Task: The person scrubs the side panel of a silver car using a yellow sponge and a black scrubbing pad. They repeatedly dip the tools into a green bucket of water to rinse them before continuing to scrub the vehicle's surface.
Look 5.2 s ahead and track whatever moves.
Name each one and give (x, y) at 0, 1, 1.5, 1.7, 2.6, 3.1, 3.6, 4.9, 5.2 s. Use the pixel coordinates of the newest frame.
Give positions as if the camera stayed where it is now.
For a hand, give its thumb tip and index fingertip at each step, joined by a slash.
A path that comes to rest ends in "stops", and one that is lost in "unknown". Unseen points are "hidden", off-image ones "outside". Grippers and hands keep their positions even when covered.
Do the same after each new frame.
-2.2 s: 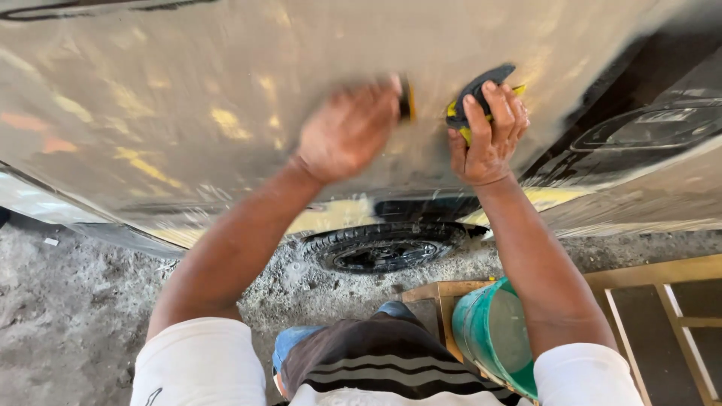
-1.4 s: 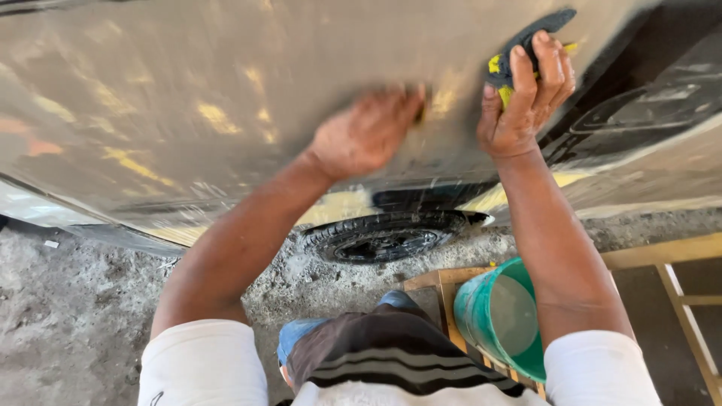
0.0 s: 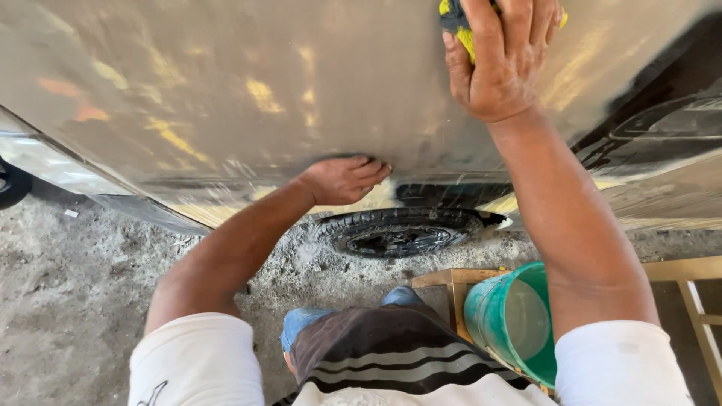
black and yellow sanding block: (378, 168) (380, 170) (352, 174) (358, 122) (363, 156) (399, 157) (362, 153) (251, 171) (228, 127)
yellow and dark gray sponge: (474, 17) (477, 20) (481, 26) (482, 28) (509, 26) (501, 26) (497, 32) (329, 67) (322, 67)
left hand: (366, 184)/(388, 166) (361, 188)/(375, 172) (344, 180)/(353, 169) (341, 124)/(350, 116) (346, 155)/(356, 144) (375, 165)/(386, 155) (350, 160)/(355, 152) (247, 194)/(253, 173) (222, 135)/(215, 125)
right hand: (457, 44)/outside (459, 51)/(472, 4) (461, 50)/(478, 3) (463, 53)/(483, 8) (487, 44)/outside (481, 49)/(513, 0) (466, 67)/(491, 24) (316, 95)/(321, 56) (308, 97)/(312, 62)

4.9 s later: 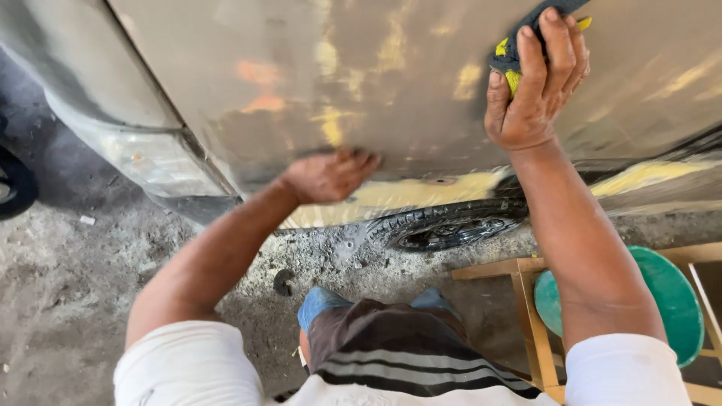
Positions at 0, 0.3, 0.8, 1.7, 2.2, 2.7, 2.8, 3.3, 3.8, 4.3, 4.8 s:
black and yellow sanding block: (368, 161) (377, 112) (390, 63) (349, 134) (314, 146) (270, 173) (263, 173) (272, 187) (253, 172) (220, 87) (237, 18)
yellow and dark gray sponge: (530, 45) (521, 45) (519, 45) (518, 46) (471, 20) (320, 159) (325, 149) (306, 97) (319, 125) (325, 126) (329, 130)
left hand: (361, 186)/(373, 163) (364, 121)/(368, 110) (367, 95)/(375, 79) (330, 128)/(332, 115) (301, 153)/(302, 146) (286, 174)/(264, 170) (280, 169)/(255, 166) (289, 185)/(265, 182) (272, 168)/(247, 164) (245, 104)/(205, 92) (259, 27)/(210, 6)
right hand: (499, 75)/(525, 33) (487, 78)/(510, 40) (489, 77)/(511, 39) (490, 78)/(514, 38) (450, 44)/outside (319, 183)/(297, 175) (327, 165)/(303, 162) (304, 123)/(280, 114) (316, 148)/(295, 143) (324, 154)/(301, 148) (339, 158)/(311, 155)

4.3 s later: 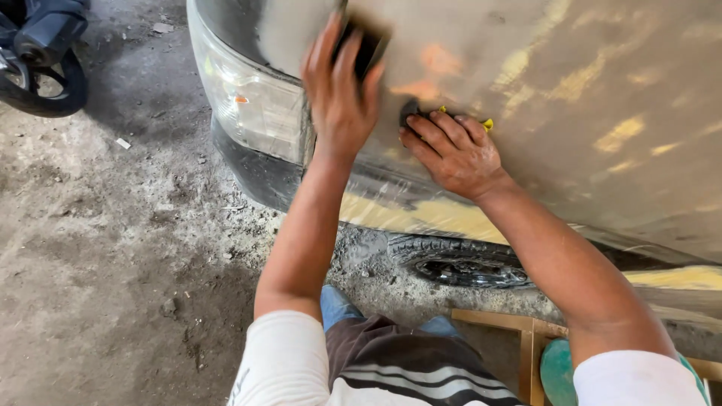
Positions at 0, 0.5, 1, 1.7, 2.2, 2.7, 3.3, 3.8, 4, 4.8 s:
black and yellow sanding block: (361, 45) outside (388, 69) outside (470, 96) (445, 170) (477, 173) (560, 92) (490, 166) (472, 188)
yellow and dark gray sponge: (437, 117) (435, 123) (441, 127) (455, 143) (492, 158) (524, 166) (541, 172) (546, 175) (551, 174) (541, 118)
left hand: (374, 69)/(347, 44) (435, 1)/outside (404, 81)/(380, 59) (487, 32)/outside (478, 112)/(466, 89) (458, 171)/(448, 159) (478, 178)/(474, 163) (560, 112)/(557, 86) (494, 172)/(491, 160) (471, 196)/(470, 185)
right hand: (422, 144)/(405, 130) (431, 153)/(407, 140) (434, 155)/(410, 143) (450, 165)/(431, 155) (486, 177)/(470, 166) (516, 183)/(502, 171) (532, 190)/(519, 177) (538, 192)/(526, 181) (540, 191)/(531, 180) unknown

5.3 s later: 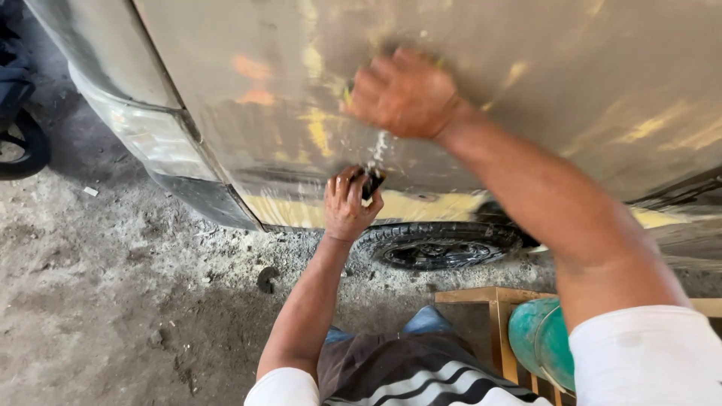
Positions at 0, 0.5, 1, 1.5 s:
black and yellow sanding block: (369, 182) (321, 126) (352, 133) (468, 102)
yellow and dark gray sponge: (389, 74) (422, 86) (453, 127) (535, 100)
left hand: (372, 188)/(364, 174) (335, 136)/(315, 124) (364, 139)/(344, 128) (463, 115)/(458, 97)
right hand: (354, 94)/(357, 85) (389, 103)/(402, 89) (429, 140)/(432, 140) (509, 109)/(532, 97)

